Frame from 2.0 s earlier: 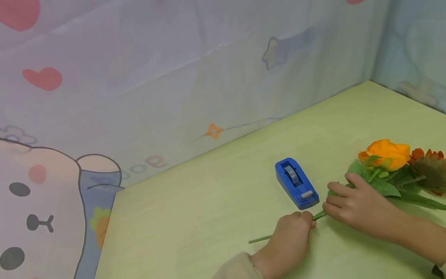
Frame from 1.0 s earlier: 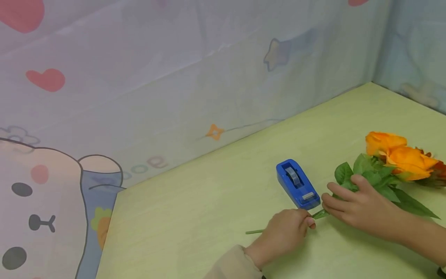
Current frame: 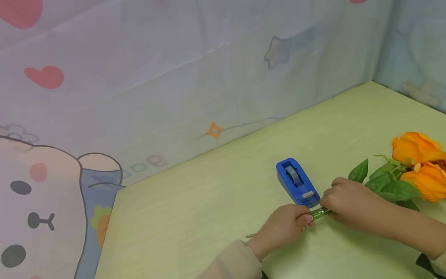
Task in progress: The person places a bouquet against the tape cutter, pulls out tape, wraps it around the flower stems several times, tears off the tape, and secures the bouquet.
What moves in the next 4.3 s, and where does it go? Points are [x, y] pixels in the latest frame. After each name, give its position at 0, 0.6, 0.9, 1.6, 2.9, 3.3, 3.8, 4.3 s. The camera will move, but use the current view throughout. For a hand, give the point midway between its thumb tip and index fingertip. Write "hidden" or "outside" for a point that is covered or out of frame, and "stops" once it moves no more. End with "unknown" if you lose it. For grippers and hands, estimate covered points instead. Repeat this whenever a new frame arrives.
bouquet of orange and red flowers: [383, 186] [383, 188] [387, 187] [387, 189] [403, 213] [390, 206] [384, 205] [384, 200]
left hand: [311, 215] [308, 216] [310, 218] [315, 210] [324, 244] [320, 237] [316, 228] [316, 225]
right hand: [329, 206] [327, 206] [324, 201] [331, 205] [344, 224] [337, 225] [329, 222] [327, 221]

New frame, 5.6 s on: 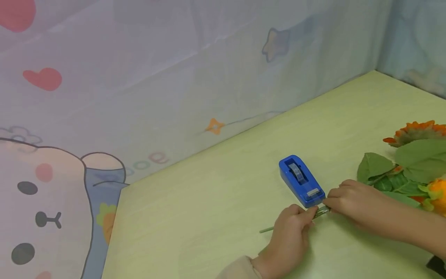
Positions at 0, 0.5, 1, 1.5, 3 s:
bouquet of orange and red flowers: [387, 182] [371, 173] [373, 173] [377, 176] [373, 174]
right hand: [330, 204] [323, 199] stops

